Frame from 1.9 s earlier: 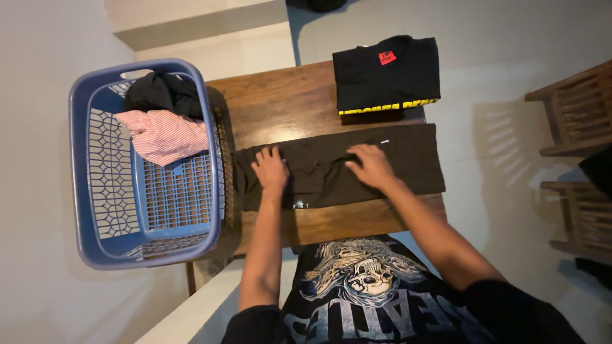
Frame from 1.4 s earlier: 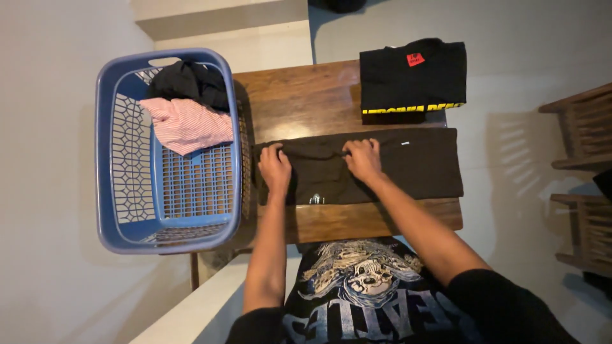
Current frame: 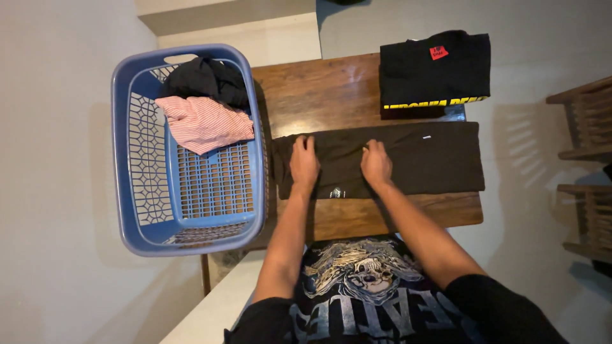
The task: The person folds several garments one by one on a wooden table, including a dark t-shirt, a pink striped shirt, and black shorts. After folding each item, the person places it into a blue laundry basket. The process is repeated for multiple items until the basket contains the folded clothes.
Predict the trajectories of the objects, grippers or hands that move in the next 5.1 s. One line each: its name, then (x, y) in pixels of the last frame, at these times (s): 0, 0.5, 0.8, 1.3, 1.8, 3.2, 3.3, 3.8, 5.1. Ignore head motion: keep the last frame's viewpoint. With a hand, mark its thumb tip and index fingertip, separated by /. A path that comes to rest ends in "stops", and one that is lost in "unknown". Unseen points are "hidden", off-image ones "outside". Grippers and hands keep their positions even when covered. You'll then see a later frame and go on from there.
left hand: (311, 154)/(312, 137) (317, 171)/(302, 152) (296, 168)/(291, 163) (293, 161)/(287, 158) (304, 157)/(297, 159) (307, 146)/(304, 137) (309, 146)/(306, 137) (303, 152)/(297, 139) (347, 180)/(354, 156)
right hand: (365, 150)/(368, 147) (362, 154)/(365, 143) (374, 149)/(375, 144) (367, 155)/(374, 145) (358, 158)/(370, 158) (369, 147)/(371, 145) (371, 149)/(370, 148) (368, 149)/(373, 148) (389, 154)/(389, 144)

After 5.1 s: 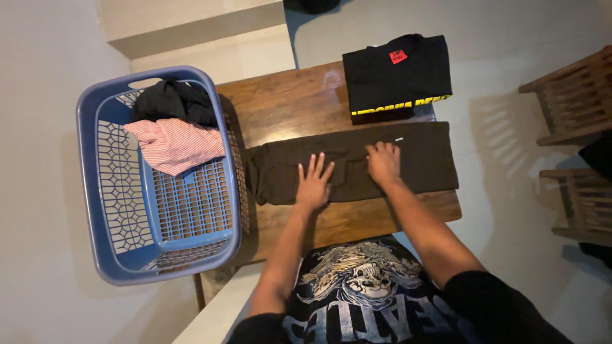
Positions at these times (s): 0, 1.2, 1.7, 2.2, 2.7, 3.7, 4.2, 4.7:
dark brown t-shirt: (350, 165) (347, 167) (350, 168) (347, 169) (346, 168) (327, 169) (335, 170) (334, 170)
left hand: (329, 187)/(333, 163) (380, 202)/(380, 186) (390, 198)/(384, 189) (380, 187)/(377, 164) (374, 176)/(370, 155) (331, 198)/(332, 168) (284, 168)/(303, 168) (305, 178)/(295, 179)
right hand: (368, 158)/(368, 148) (418, 140)/(424, 141) (436, 147)/(445, 139) (432, 150)/(443, 152) (431, 137)/(437, 136) (334, 152)/(340, 144) (305, 178)/(299, 167) (359, 169)/(370, 152)

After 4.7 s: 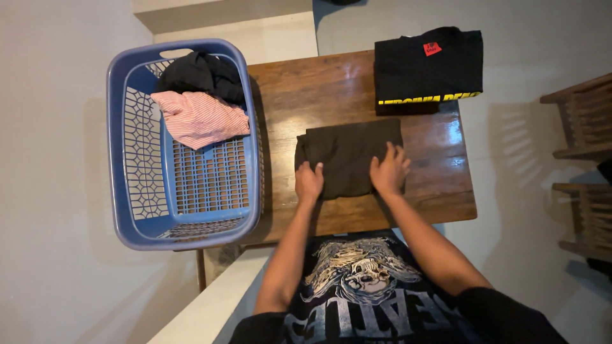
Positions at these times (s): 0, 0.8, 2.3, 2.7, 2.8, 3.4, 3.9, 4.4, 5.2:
dark brown t-shirt: (350, 159) (344, 160) (342, 161) (359, 154) (355, 153) (336, 159) (335, 164) (335, 165) (328, 162)
left hand: (320, 164)/(310, 165) (353, 186)/(351, 168) (354, 189)/(350, 147) (351, 189)/(338, 150) (351, 188)/(338, 149) (331, 171)/(331, 148) (319, 150)/(304, 134) (325, 145)/(326, 138) (345, 194)/(337, 168)
right hand: (376, 159)/(389, 144) (373, 173)/(397, 153) (378, 164)/(385, 161) (400, 152)/(407, 149) (393, 147)/(400, 143) (327, 179)/(326, 169) (323, 196)/(320, 185) (333, 191)/(331, 185) (340, 179)/(343, 158)

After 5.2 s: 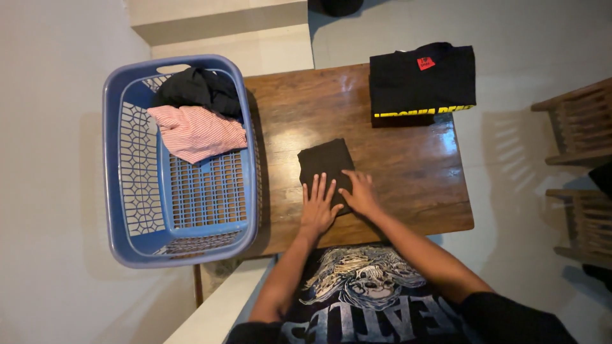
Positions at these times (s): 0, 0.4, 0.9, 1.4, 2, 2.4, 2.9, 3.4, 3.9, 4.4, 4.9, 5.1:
dark brown t-shirt: (327, 175) (323, 179) (337, 151) (335, 170) (344, 167) (395, 101) (429, 75) (423, 79) (432, 78) stops
left hand: (344, 206)/(336, 180) (339, 173)/(323, 167) (321, 154)/(308, 154) (311, 175)/(296, 174) (321, 159)/(314, 159) (355, 116)/(353, 114) (412, 107)/(415, 76) (411, 111)/(408, 84) (340, 112)/(329, 91) (230, 142)/(213, 131) (221, 147)/(208, 136) (218, 150)/(212, 143)
right hand: (339, 191)/(341, 169) (333, 176)/(338, 169) (330, 191)/(326, 187) (354, 191)/(364, 174) (357, 174)/(366, 171) (418, 109)/(438, 102) (449, 97)/(469, 71) (429, 98)/(441, 80) (348, 113)/(357, 89) (250, 144)/(248, 121) (227, 154)/(215, 130) (227, 157)/(212, 130)

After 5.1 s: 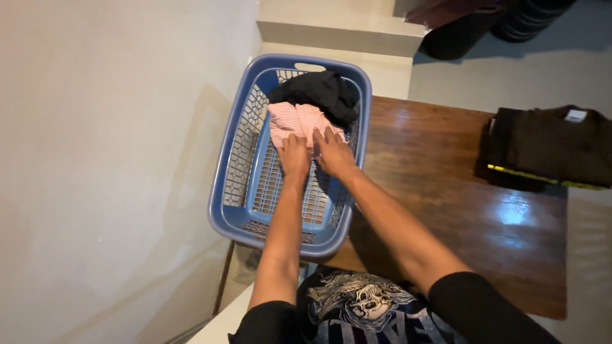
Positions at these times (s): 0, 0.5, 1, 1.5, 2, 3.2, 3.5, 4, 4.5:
pink striped garment: (301, 128) (302, 136) (370, 124) (425, 139) (458, 168) (439, 166) (453, 164) (473, 169) (471, 160)
left hand: (308, 149)/(304, 141) (323, 141)/(317, 136) (342, 143)/(337, 142) (421, 111)/(414, 102) (452, 181)/(447, 145) (417, 140)/(408, 130) (429, 139)/(420, 137) (459, 140)/(452, 133) (469, 153)/(457, 135)
right hand: (318, 158)/(315, 129) (324, 140)/(319, 129) (400, 126)/(402, 115) (424, 154)/(455, 122) (494, 144)/(469, 137) (472, 163)/(483, 167) (485, 156)/(492, 166) (497, 154)/(506, 148) (463, 177)/(475, 149)

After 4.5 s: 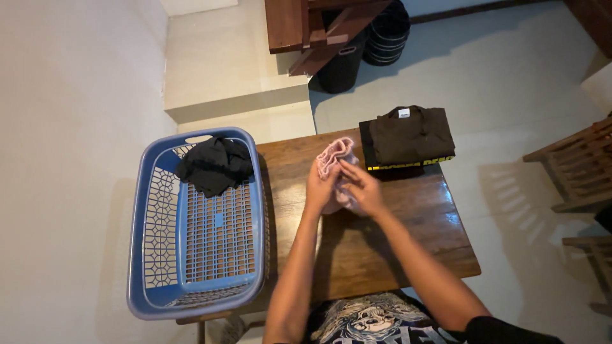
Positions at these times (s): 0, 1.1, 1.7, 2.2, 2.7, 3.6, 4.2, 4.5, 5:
pink striped garment: (338, 172) (346, 195) (344, 200) (335, 198) (330, 132) (336, 162) stops
black shorts: (214, 165) (214, 165) (214, 165) (214, 165) (214, 165) (214, 165) (214, 165) (214, 166) (204, 172)
left hand: (341, 166)/(330, 155) (326, 195)/(326, 168) (326, 183)/(318, 182) (328, 180)/(318, 177) (314, 144)/(316, 138) (314, 168)/(314, 162) (248, 173)/(243, 165) (245, 170)/(234, 161) (235, 159)/(234, 153)
right hand: (344, 186)/(342, 162) (362, 184)/(367, 153) (361, 179)/(369, 184) (348, 185)/(349, 183) (344, 142)/(342, 136) (329, 185)/(331, 173) (258, 180)/(254, 170) (252, 178)/(249, 166) (236, 179)/(235, 148)

